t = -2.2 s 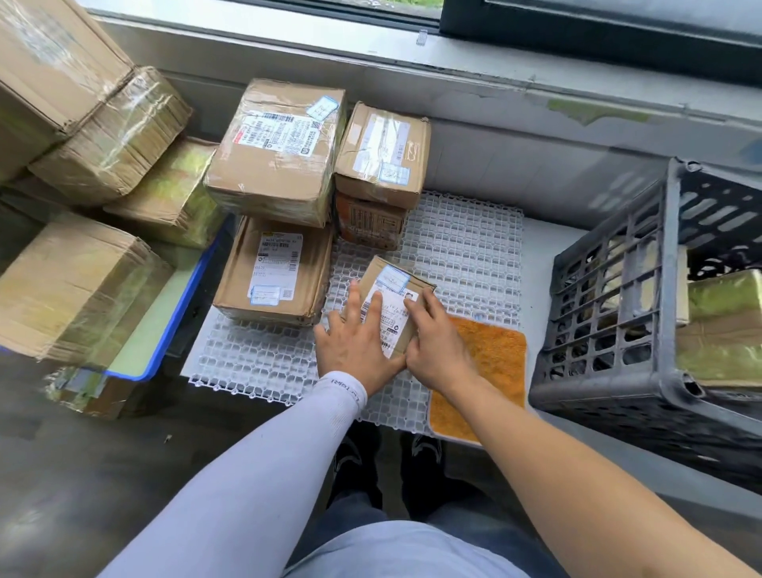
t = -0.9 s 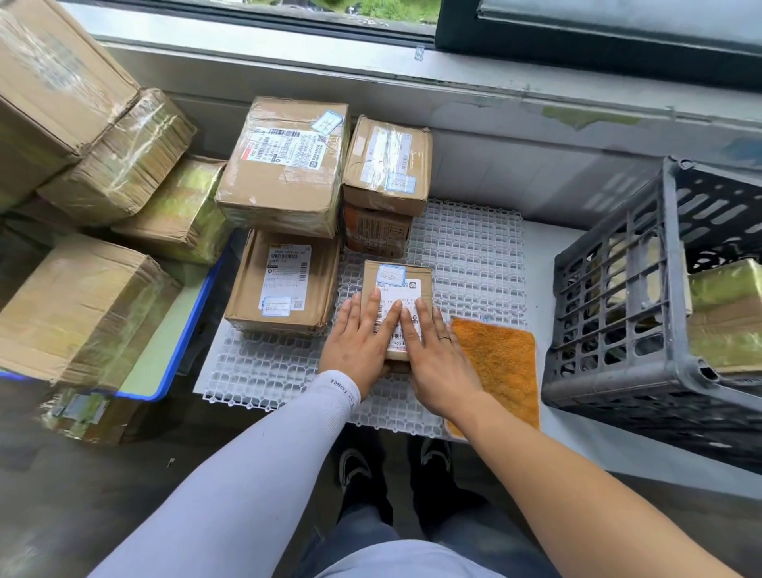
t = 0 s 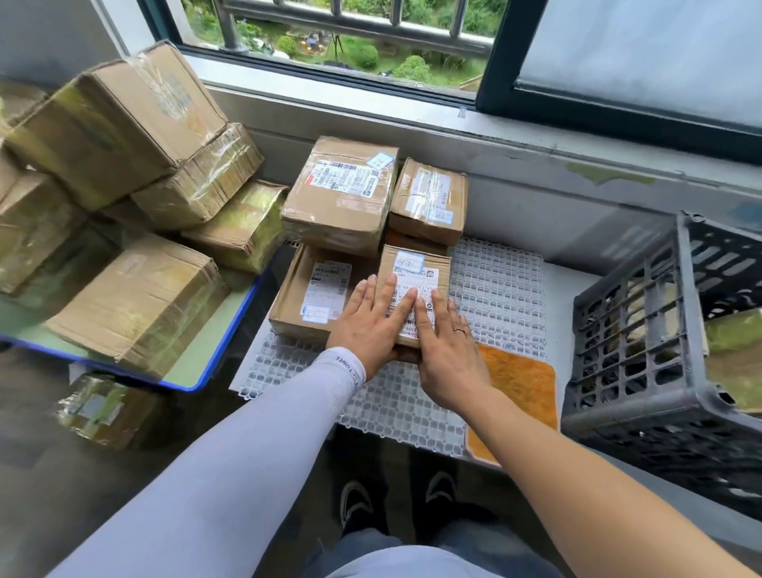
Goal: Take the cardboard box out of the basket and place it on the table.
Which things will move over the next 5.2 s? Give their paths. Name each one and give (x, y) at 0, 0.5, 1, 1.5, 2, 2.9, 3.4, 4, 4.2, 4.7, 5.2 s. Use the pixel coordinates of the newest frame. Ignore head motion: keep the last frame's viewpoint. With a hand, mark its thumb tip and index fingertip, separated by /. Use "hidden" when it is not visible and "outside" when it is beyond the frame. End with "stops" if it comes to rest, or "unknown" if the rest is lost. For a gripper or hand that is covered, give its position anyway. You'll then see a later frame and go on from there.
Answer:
flat cardboard box with long white label: (413, 294) (400, 301) (399, 302) (387, 299) stops
small narrow cardboard box: hidden hidden hidden hidden outside outside outside outside outside outside (525, 326)
left hand: (409, 343)/(410, 283) (389, 340)/(400, 286) (387, 341)/(399, 284) (450, 312)/(442, 255) (653, 281)/(644, 218) outside outside outside outside (713, 270)/(752, 189) (504, 348)/(505, 295)
right hand: (429, 354)/(426, 293) (422, 353)/(412, 294) (417, 351)/(407, 294) (453, 309)/(457, 262) (656, 261)/(672, 213) outside outside outside outside (721, 272)/outside (516, 349)/(522, 282)

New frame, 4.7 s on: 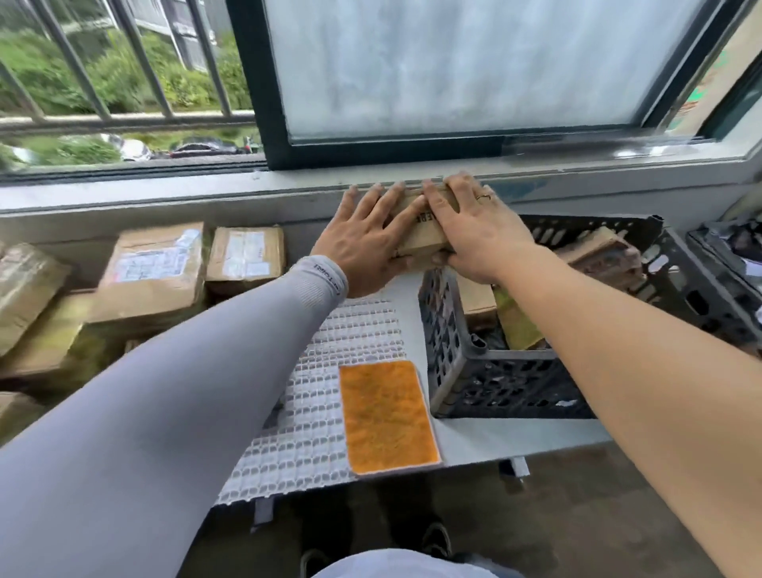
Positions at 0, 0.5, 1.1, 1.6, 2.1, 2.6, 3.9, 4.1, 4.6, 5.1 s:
small narrow cardboard box: (420, 226) (321, 348) (338, 381) (341, 374) (347, 390) (345, 378) (345, 368) (345, 366) (338, 372) (319, 340)
left hand: (417, 257)/(419, 193) (323, 370)/(319, 322) (344, 402)/(327, 349) (353, 408)/(338, 366) (346, 419)/(336, 352) (351, 408)/(342, 361) (335, 397)/(319, 352) (332, 393)/(316, 347) (355, 426)/(326, 361) (326, 372)/(322, 337)
right hand: (437, 254)/(430, 174) (347, 363)/(329, 306) (349, 404)/(341, 348) (359, 417)/(355, 365) (357, 418)/(351, 365) (355, 411)/(355, 359) (352, 405)/(371, 345) (351, 400)/(370, 346) (357, 421)/(338, 355) (345, 373)/(330, 336)

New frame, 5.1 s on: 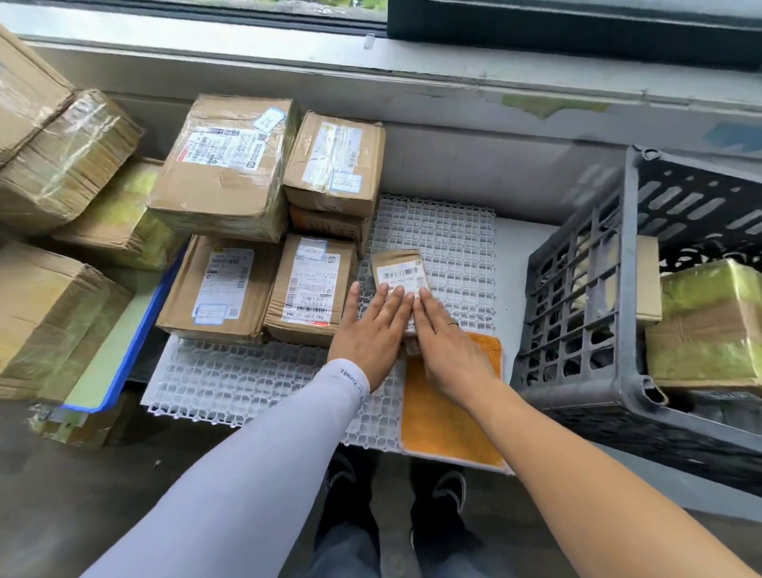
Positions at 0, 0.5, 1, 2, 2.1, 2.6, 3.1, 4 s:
small narrow cardboard box: (401, 288) (410, 244) (405, 200) (398, 209) stops
left hand: (403, 333)/(408, 289) (400, 285)/(416, 251) (408, 242)/(408, 205) (493, 202)/(485, 143) (556, 206)/(552, 133) outside outside outside
right hand: (425, 340)/(418, 291) (420, 301)/(423, 248) (408, 247)/(420, 207) (504, 184)/(525, 130) (567, 167)/(593, 109) outside outside outside

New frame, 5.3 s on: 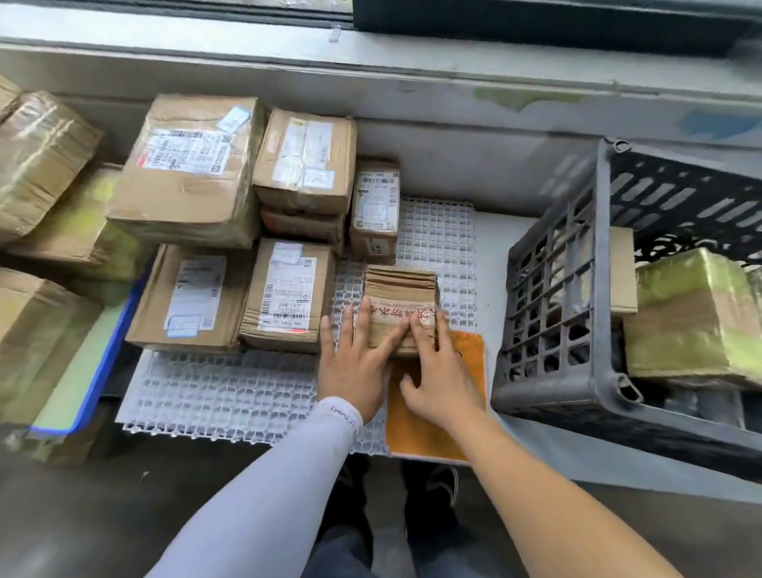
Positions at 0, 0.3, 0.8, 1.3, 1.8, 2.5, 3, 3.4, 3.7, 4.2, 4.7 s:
creased cardboard box with red print: (400, 309) (400, 300) (400, 317) (399, 320) (400, 326) (416, 285) (427, 295) (408, 296) (403, 307) (397, 302) (371, 280)
left hand: (394, 355)/(404, 309) (408, 339)/(410, 301) (414, 304)/(401, 245) (410, 305)/(396, 266) (408, 313)/(402, 272) (416, 322)/(416, 258) (415, 316)/(420, 243) (405, 336)/(412, 276) (405, 351)/(411, 301) (389, 341)/(399, 296) (360, 314)/(368, 271)
right hand: (402, 375)/(413, 314) (409, 329)/(422, 284) (416, 313)/(416, 255) (416, 304)/(411, 265) (416, 313)/(419, 267) (423, 325)/(428, 295) (423, 329)/(435, 280) (415, 347)/(427, 286) (418, 360)/(420, 310) (417, 349)/(416, 298) (400, 335)/(384, 276)

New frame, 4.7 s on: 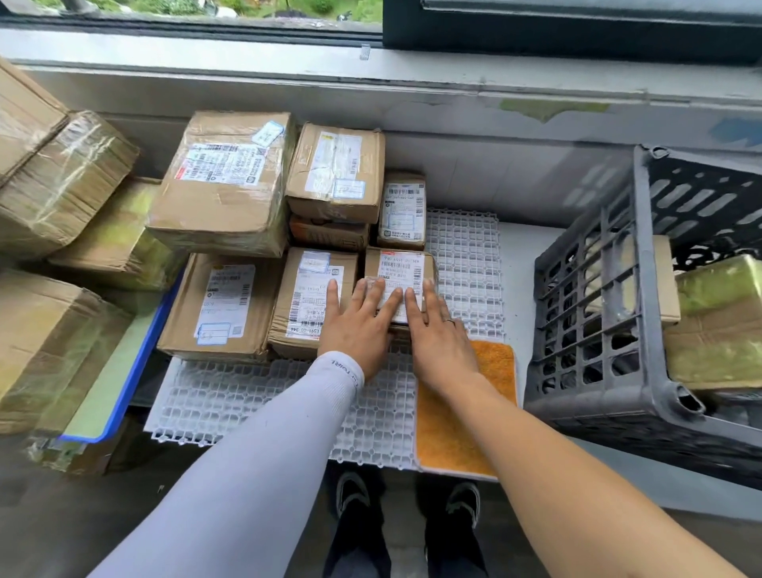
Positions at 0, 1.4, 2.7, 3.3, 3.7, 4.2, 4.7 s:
cardboard box wrapped in yellow tape: (717, 324) (717, 324) outside outside outside (398, 257) (418, 393)
left hand: (389, 323)/(397, 280) outside (746, 346)/outside outside (682, 213)/outside (363, 309)/(375, 228) (433, 480)/(394, 386)
right hand: (429, 345)/(413, 285) (755, 254)/outside outside outside (724, 254)/outside (421, 343)/(421, 232) (441, 470)/(436, 380)

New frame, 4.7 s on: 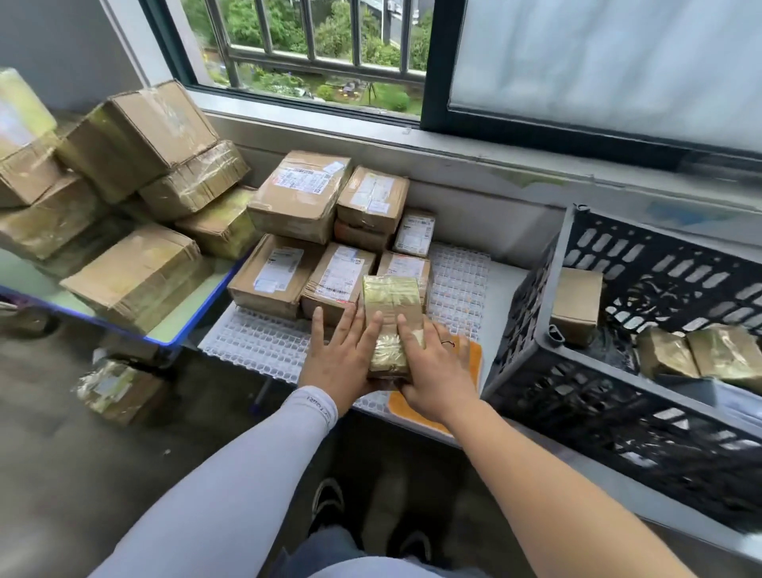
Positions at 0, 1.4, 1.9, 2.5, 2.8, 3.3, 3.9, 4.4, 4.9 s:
cardboard box wrapped in yellow tape: (393, 324) (378, 348) (377, 347) (373, 347) (371, 359) (379, 352) (374, 353) stops
left hand: (390, 371)/(377, 307) (377, 400)/(377, 333) (370, 399)/(363, 328) (341, 339)/(364, 332) (344, 316)/(360, 326) (351, 312)/(364, 317) (350, 302)/(367, 313) (343, 304)/(356, 335) (342, 314)/(361, 328)
right hand: (398, 379)/(404, 310) (363, 370)/(394, 334) (359, 366)/(392, 327) (387, 331)/(417, 318) (405, 318)/(407, 326) (372, 358)/(419, 323) (426, 312)/(408, 326) (430, 322)/(405, 346) (418, 331)/(408, 344)

